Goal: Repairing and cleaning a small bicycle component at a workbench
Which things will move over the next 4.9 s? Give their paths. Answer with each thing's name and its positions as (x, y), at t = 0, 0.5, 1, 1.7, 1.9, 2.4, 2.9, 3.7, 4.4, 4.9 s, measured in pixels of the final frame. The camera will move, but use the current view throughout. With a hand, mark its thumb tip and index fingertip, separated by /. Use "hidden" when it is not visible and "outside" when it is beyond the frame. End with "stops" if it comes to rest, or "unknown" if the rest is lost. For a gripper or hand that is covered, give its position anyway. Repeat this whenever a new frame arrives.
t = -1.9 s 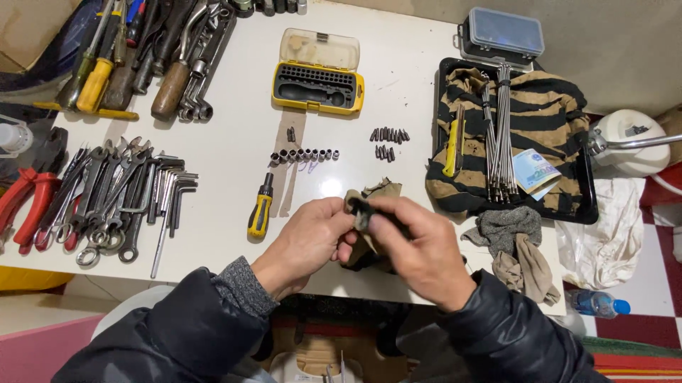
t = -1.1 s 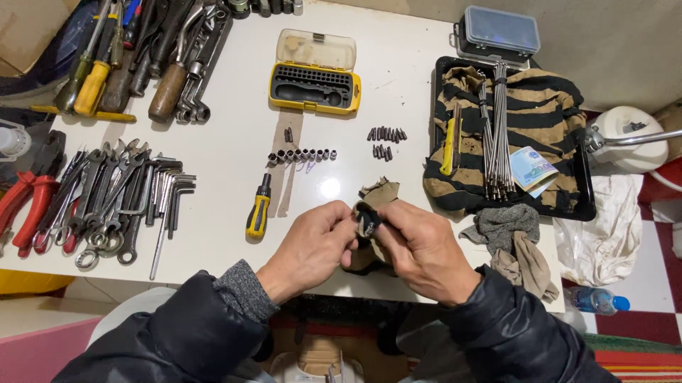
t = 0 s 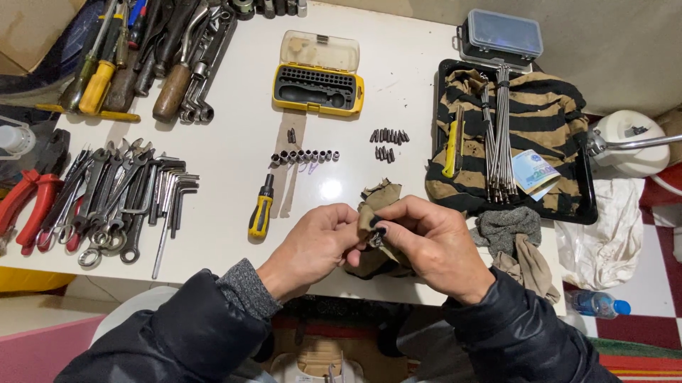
left hand: (365, 225)/(367, 236) (357, 216)/(364, 237) (364, 220)/(363, 229) (361, 221)/(362, 225) (357, 208)/(360, 230) (362, 212)/(366, 230) (358, 212)/(364, 234) (363, 217)/(365, 234) (363, 212)/(367, 231) (367, 222)/(370, 238)
right hand: (379, 227)/(372, 217) (381, 226)/(366, 222) (382, 230)/(373, 217) (390, 216)/(383, 200) (394, 205)/(388, 188) (393, 216)/(393, 204) (368, 225)/(366, 216) (398, 205)/(397, 195) (373, 217)/(366, 205) (374, 221)/(379, 221)

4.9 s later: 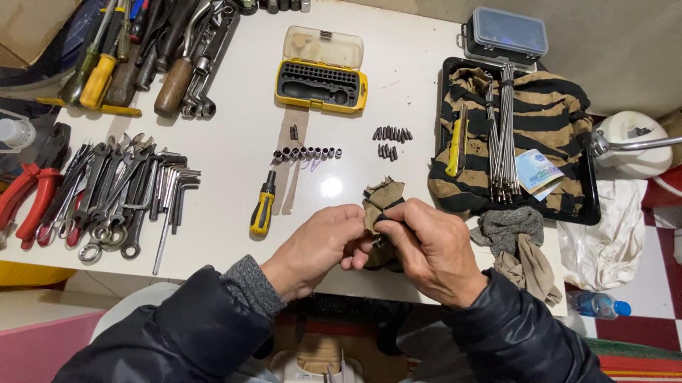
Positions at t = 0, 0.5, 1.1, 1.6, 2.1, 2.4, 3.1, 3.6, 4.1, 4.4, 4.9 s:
tan and black striped rag: (382, 222) (380, 223) (383, 229) (388, 241) (380, 229) (388, 240) (383, 232) (380, 228) (387, 239) (385, 231) (378, 231)
left hand: (372, 220)/(374, 237) (371, 216)/(375, 233) (366, 213)/(370, 228) (372, 219)/(369, 228) (366, 216)/(361, 238) (377, 224)/(371, 226) (369, 222)/(368, 226) (367, 222)/(362, 239) (368, 211)/(370, 223) (355, 208)/(358, 232) (363, 219)/(365, 240)
right hand: (379, 219)/(384, 219) (383, 216)/(387, 219) (396, 209)/(379, 196) (388, 229)/(391, 250) (393, 231)/(376, 228) (389, 223)/(385, 235) (392, 227)/(386, 228) (384, 232)/(379, 227) (388, 224)/(383, 231) (409, 200)/(394, 203) (381, 231)/(380, 222)

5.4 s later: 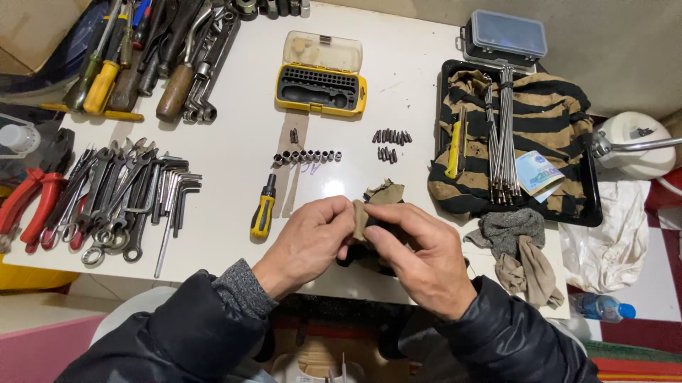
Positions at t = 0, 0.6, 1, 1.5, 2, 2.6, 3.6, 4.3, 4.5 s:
tan and black striped rag: (373, 226) (377, 226) (391, 227) (383, 239) (380, 228) (387, 229) (386, 231) (381, 229) (379, 229)
left hand: (354, 214)/(350, 238) (362, 211)/(366, 232) (361, 208)/(361, 228) (370, 216)/(371, 219) (366, 221)/(364, 226) (363, 209)/(361, 237) (361, 202)/(363, 231) (370, 219)/(367, 228) (365, 218)/(362, 241)
right hand: (372, 232)/(365, 211) (370, 227)/(368, 215) (412, 201)/(409, 182) (391, 219)/(383, 216) (384, 230)/(377, 218) (412, 204)/(407, 184) (404, 207)/(401, 193) (381, 228)/(381, 214) (376, 234)/(372, 220)

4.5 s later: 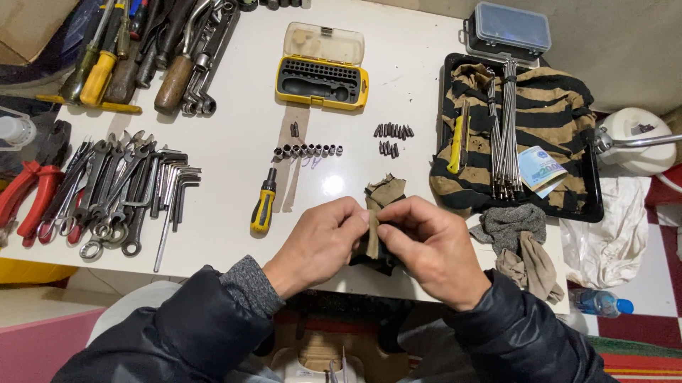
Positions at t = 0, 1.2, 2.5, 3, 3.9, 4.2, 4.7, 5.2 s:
tan and black striped rag: (380, 224) (380, 223) (387, 223) (385, 225) (397, 222) (382, 225) (385, 224) (386, 229)
small metal screwdriver bit: hidden hidden hidden hidden (378, 211) (370, 201) (363, 200) hidden
left hand: (365, 213)/(363, 236) (364, 204)/(368, 216) (375, 210)/(381, 223) (379, 212)/(383, 231) (371, 214)/(379, 222) (363, 203)/(373, 208) (358, 201)/(369, 208) (369, 226)/(377, 233)
right hand: (377, 229)/(373, 215) (383, 214)/(382, 200) (389, 206)/(388, 196) (379, 220)/(380, 212) (406, 191)/(409, 177) (377, 217)/(377, 198) (388, 228)/(392, 216) (385, 212)/(382, 200)

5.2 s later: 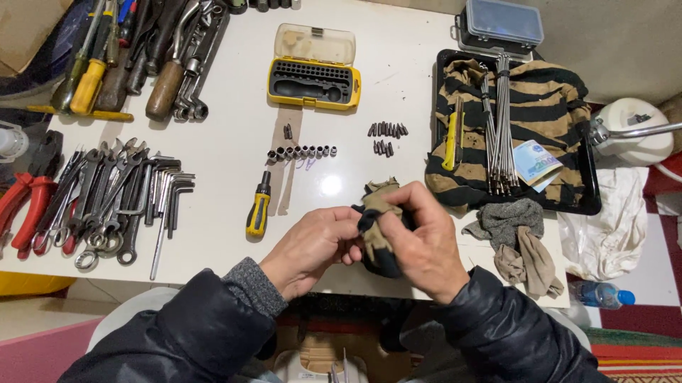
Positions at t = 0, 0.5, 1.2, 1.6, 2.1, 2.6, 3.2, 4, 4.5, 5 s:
left hand: (365, 226)/(373, 233) (366, 223)/(373, 235) (367, 225)/(369, 239) (364, 219)/(370, 234) (365, 222)/(372, 236) (362, 223)/(364, 239) (365, 237)/(355, 249) (366, 226)/(354, 253) (359, 216)/(357, 245) (359, 206)/(358, 235)
right hand: (380, 212)/(377, 200) (369, 222)/(364, 207) (387, 227)/(368, 207) (388, 225)/(371, 202) (404, 218)/(391, 198) (388, 231)/(377, 208) (387, 255)/(378, 238) (385, 254)/(380, 223) (375, 233)/(363, 213) (387, 225)/(375, 202)

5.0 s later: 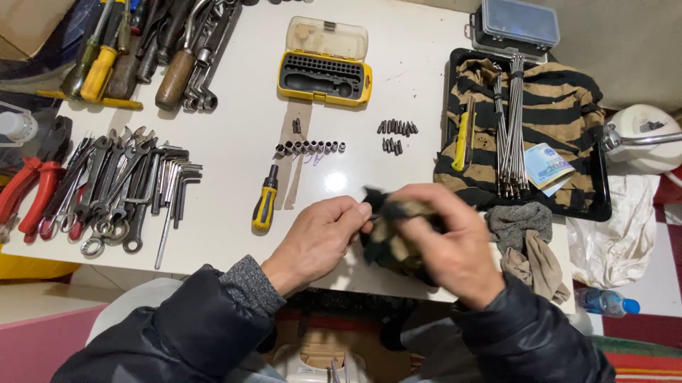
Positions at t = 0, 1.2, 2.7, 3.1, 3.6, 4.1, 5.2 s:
left hand: (366, 205)/(365, 233) (374, 209)/(374, 231) (367, 211)/(371, 221) (373, 217)/(375, 225) (374, 224)/(365, 242) (375, 234)/(371, 237) (363, 207)/(365, 226)
right hand: (394, 224)/(383, 201) (401, 225)/(388, 200) (421, 203)/(418, 184) (391, 227)/(380, 208) (393, 246)/(388, 217) (387, 233)/(390, 215) (417, 195)/(413, 184)

